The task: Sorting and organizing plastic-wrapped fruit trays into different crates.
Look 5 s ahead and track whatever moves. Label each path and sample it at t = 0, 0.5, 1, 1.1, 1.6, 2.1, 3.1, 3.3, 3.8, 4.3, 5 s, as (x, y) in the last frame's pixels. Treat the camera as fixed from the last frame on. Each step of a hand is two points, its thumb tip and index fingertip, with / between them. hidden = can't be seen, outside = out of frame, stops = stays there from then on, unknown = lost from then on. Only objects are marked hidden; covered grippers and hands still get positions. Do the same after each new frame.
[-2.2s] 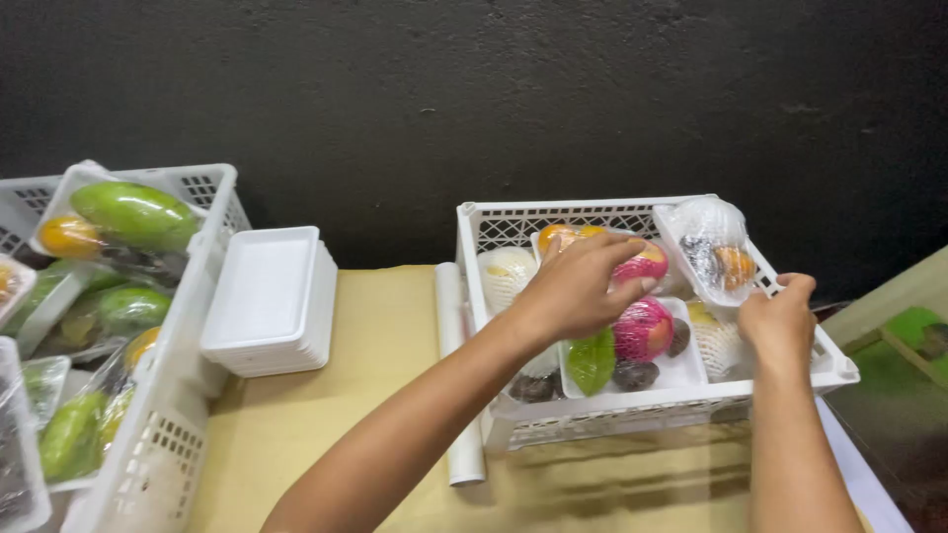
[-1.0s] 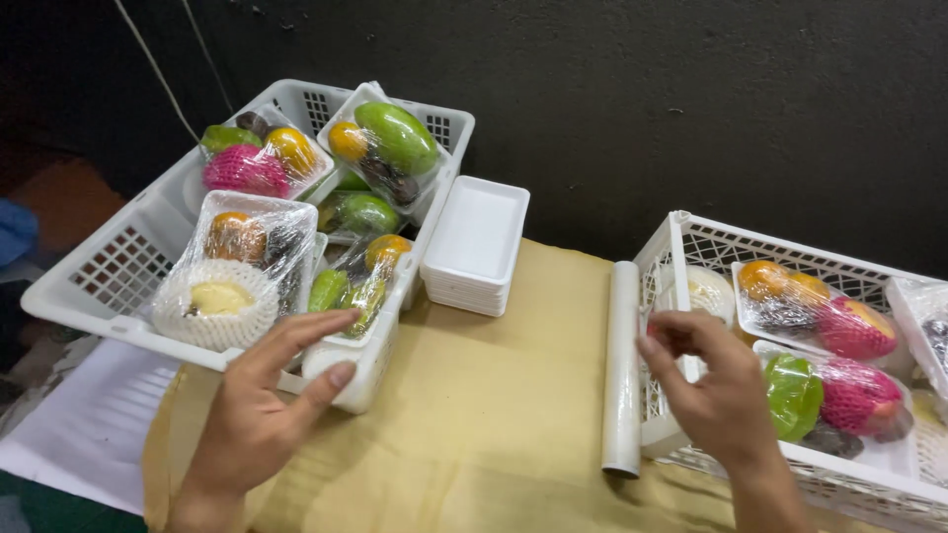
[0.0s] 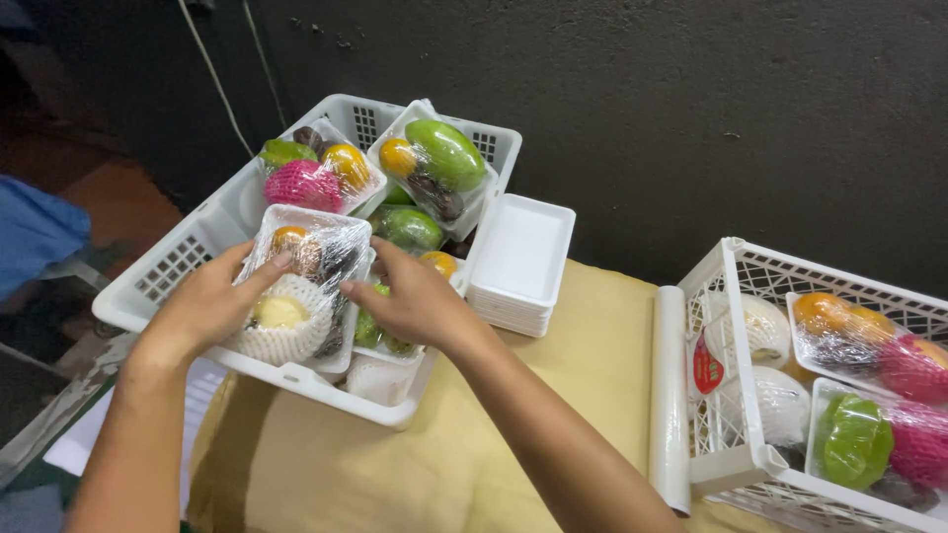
wrapped tray with white-netted pear, orange and dark fruit: (301, 286) (292, 289) (297, 287) (298, 286) (291, 268) (359, 232) (591, 332) (594, 335) (605, 359) (589, 404) (598, 434)
left hand: (288, 255)/(280, 250) (305, 265)/(289, 254) (319, 274)/(305, 231) (320, 275)/(287, 224) (315, 259)/(290, 205) (371, 200)/(359, 151) (562, 313)/(569, 295) (556, 322)/(590, 307) (541, 332)/(585, 317) (544, 349)/(579, 354) (580, 365)/(601, 351)
right hand: (344, 287)/(355, 245) (323, 315)/(366, 234) (344, 294)/(366, 261) (346, 288)/(373, 233) (349, 297)/(382, 208) (418, 272)/(467, 179) (709, 372)/(676, 339) (686, 376)/(659, 341) (712, 383)/(662, 349) (744, 381)/(655, 352) (721, 373)/(645, 358)

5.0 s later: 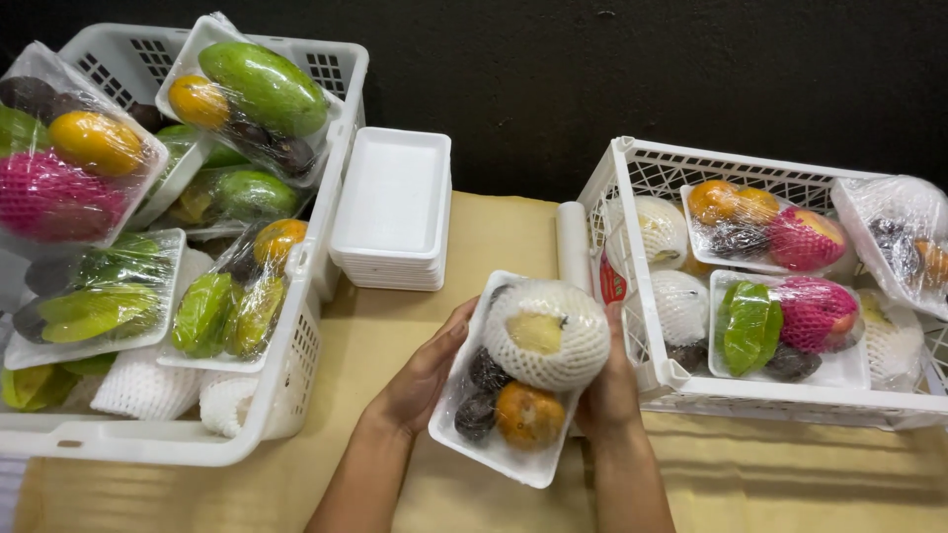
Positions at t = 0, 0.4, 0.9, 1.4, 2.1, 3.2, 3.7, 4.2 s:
wrapped tray with white-netted pear, orange and dark fruit: (518, 376) (500, 375) (493, 367) (487, 357) (493, 353) (500, 357) (480, 340) (462, 327)
left hand: (469, 325)/(496, 298) (446, 333)/(493, 299) (427, 324)/(487, 306) (418, 320)/(474, 294) (436, 326)/(475, 286) (452, 321)/(481, 287) (431, 315)/(451, 276) (390, 319)/(429, 272)
right hand: (620, 297)/(546, 294) (574, 333)/(561, 318) (559, 348)/(550, 337) (547, 352)/(544, 347) (561, 337)/(556, 342) (554, 330)/(557, 323) (555, 337)/(523, 307) (554, 344)/(522, 315)

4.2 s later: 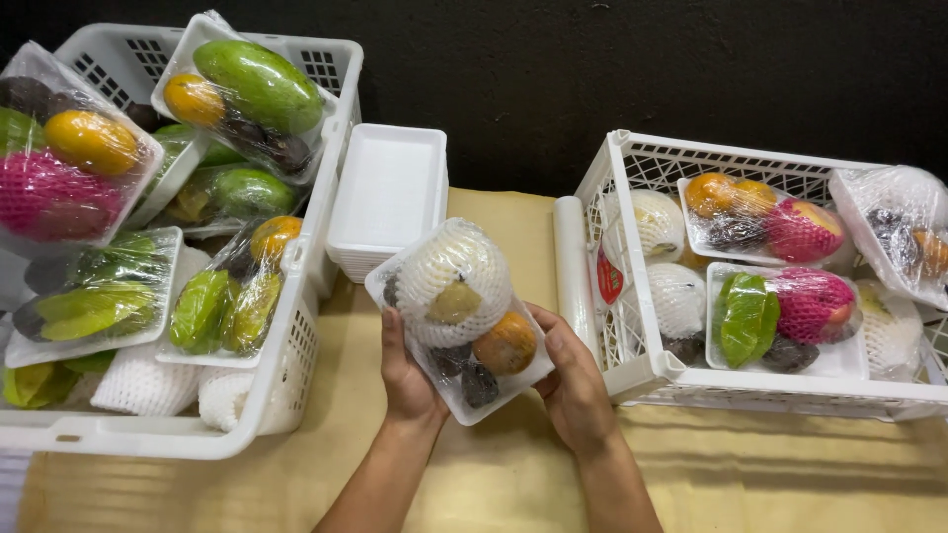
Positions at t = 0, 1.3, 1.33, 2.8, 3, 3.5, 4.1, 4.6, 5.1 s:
wrapped tray with white-netted pear, orange and dark fruit: (459, 320) (508, 298) (509, 299) (739, 194) (722, 205) (694, 214) (685, 215) (689, 218) (697, 215)
left hand: (386, 311)/(426, 265) (412, 287)/(447, 259) (417, 288)/(446, 258) (728, 163)/(695, 189) (763, 224)/(712, 231) (800, 267)/(715, 254) (812, 263)/(693, 263) (790, 250)/(671, 262) (769, 245)/(687, 253)
right hand: (551, 336)/(519, 307) (601, 308)/(561, 281) (602, 308)/(564, 280) (895, 138)/(826, 166) (803, 137)/(792, 157) (727, 134)/(720, 143) (724, 139)/(727, 143) (737, 214)/(729, 215) (726, 206)/(723, 209)

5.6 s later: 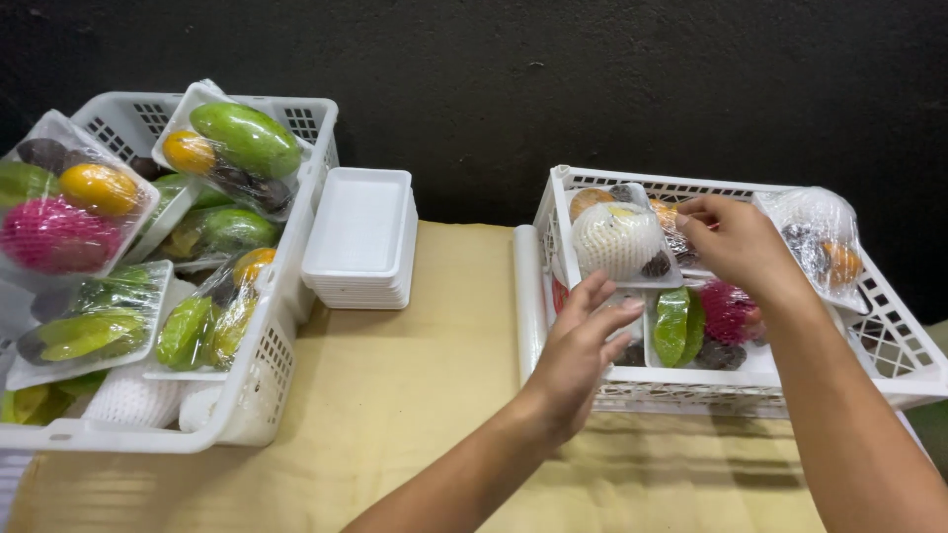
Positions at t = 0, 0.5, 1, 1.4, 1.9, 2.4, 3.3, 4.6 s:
wrapped tray with pink-netted apple, starfruit, orange and dark fruit: (70, 198) (70, 198) (70, 198) (70, 198) (70, 198) (70, 198) (60, 204) (139, 184)
left hand: (636, 305)/(608, 271) (409, 380)/(399, 344) (393, 398)/(386, 368) (390, 396)/(388, 367) (386, 399)/(389, 375) (166, 521)/(227, 416) outside (10, 156)/(66, 157)
right hand: (681, 217)/(676, 214) (500, 356)/(506, 322) (428, 423)/(428, 383) (430, 423)/(428, 391) (443, 426)/(427, 401) (340, 371)/(341, 336) (97, 209)/(151, 182) (208, 212)/(212, 196)

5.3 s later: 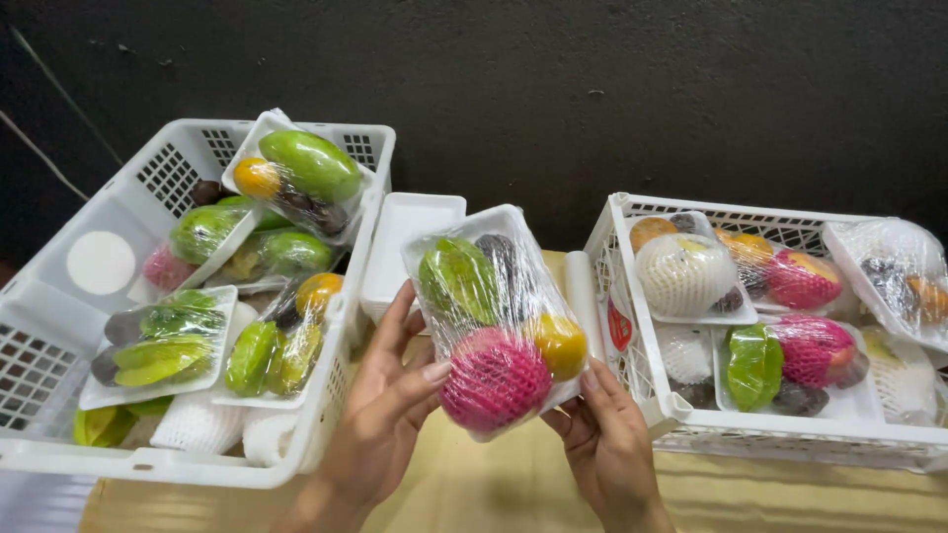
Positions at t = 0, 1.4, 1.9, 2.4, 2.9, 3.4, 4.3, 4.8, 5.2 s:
wrapped tray with pink-netted apple, starfruit, orange and dark fruit: (496, 318) (504, 366) (507, 361) (509, 361) (507, 360) (512, 370) (515, 376) stops
left hand: (441, 368)/(410, 281) (456, 385)/(466, 327) (466, 384)/(460, 322) (478, 389)/(466, 321) (470, 385)/(463, 322) (470, 394)/(473, 327) (470, 396)/(479, 326) stops
right hand: (588, 379)/(566, 353) (565, 352)/(563, 354) (576, 361)/(579, 380) (557, 367)/(555, 377) (567, 365)/(569, 378) (580, 352)/(573, 346) (592, 345)/(586, 356) (593, 349)/(588, 351) (597, 348)/(592, 348)

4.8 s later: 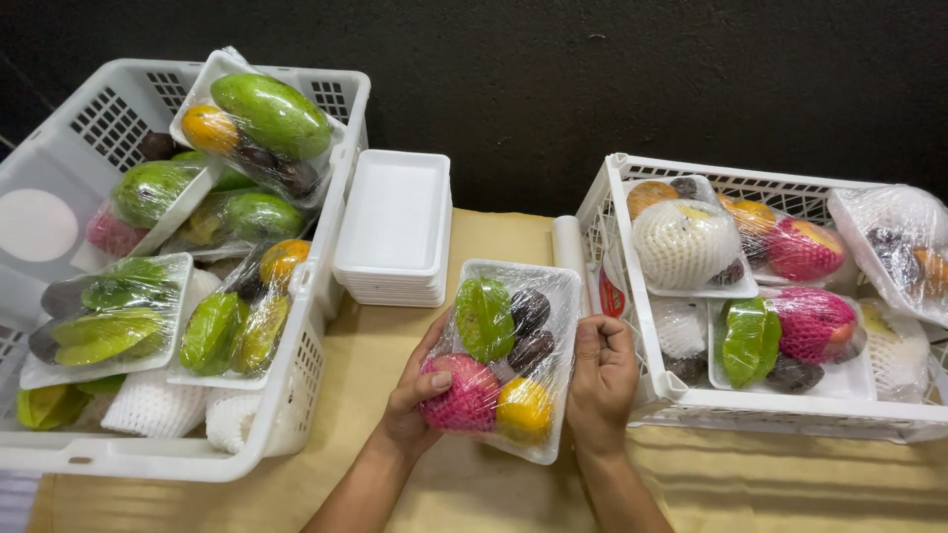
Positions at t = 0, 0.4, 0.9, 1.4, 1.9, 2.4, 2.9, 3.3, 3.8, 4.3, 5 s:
wrapped tray with pink-netted apple, starfruit, orange and dark fruit: (504, 360) (503, 356) (506, 367) (500, 372) (500, 374) (501, 375) (499, 388) (503, 381) (491, 376) stops
left hand: (448, 380)/(467, 304) (445, 376)/(469, 303) (447, 384)/(478, 312) (443, 378)/(484, 316) (449, 384)/(487, 328) (448, 390)/(489, 326) (443, 393)/(493, 332) (444, 388)/(488, 325) (436, 384)/(481, 316) (433, 385)/(474, 322) (441, 390)/(483, 317)
right hand: (587, 326)/(582, 328) (591, 326)/(586, 325) (580, 335)/(570, 338) (574, 338)/(558, 325) (572, 336)/(568, 337) (581, 330)/(578, 334) (582, 338)/(559, 344) (584, 325)/(574, 336) (561, 354)/(556, 343) (576, 343)/(573, 348) (559, 342)/(568, 333)

